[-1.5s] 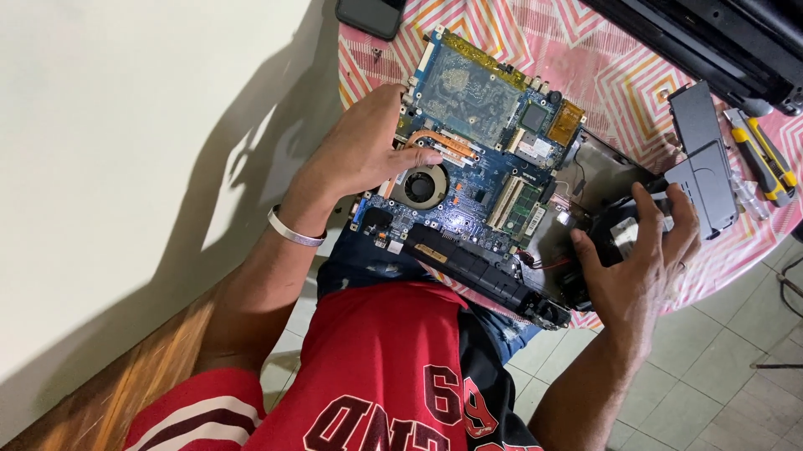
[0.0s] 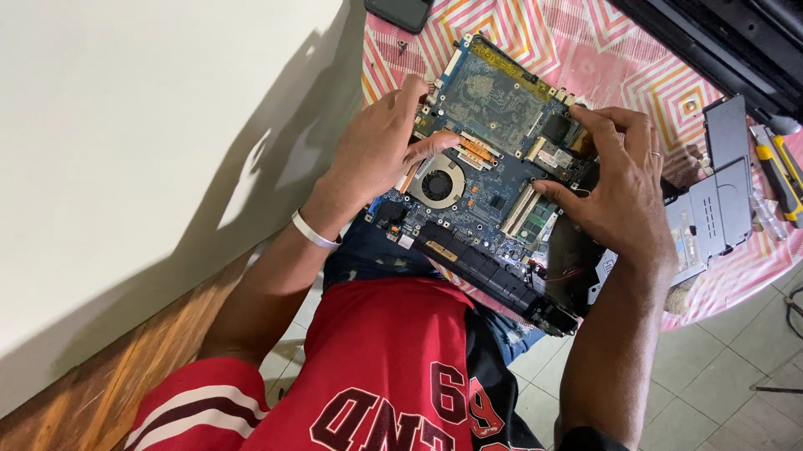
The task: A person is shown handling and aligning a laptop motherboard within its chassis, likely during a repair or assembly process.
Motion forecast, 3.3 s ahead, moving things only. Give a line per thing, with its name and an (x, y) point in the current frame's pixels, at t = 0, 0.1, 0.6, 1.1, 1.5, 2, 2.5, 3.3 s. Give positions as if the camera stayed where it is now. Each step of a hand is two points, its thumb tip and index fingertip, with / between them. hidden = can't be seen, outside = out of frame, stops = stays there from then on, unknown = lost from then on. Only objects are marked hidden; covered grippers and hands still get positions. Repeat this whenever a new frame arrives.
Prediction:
left hand: (450, 142)/(421, 96) (431, 133)/(415, 101) (416, 191)/(410, 151) (415, 195)/(415, 150) (415, 187)/(410, 145) (399, 190)/(407, 152) (395, 216)/(388, 162) (426, 125)/(430, 85)
right hand: (533, 187)/(571, 112) (533, 192)/(572, 113) (537, 199)/(587, 102) (533, 208)/(586, 128) (538, 196)/(580, 128) (534, 201)/(570, 131) (536, 199)/(568, 142) (563, 210)/(614, 149)

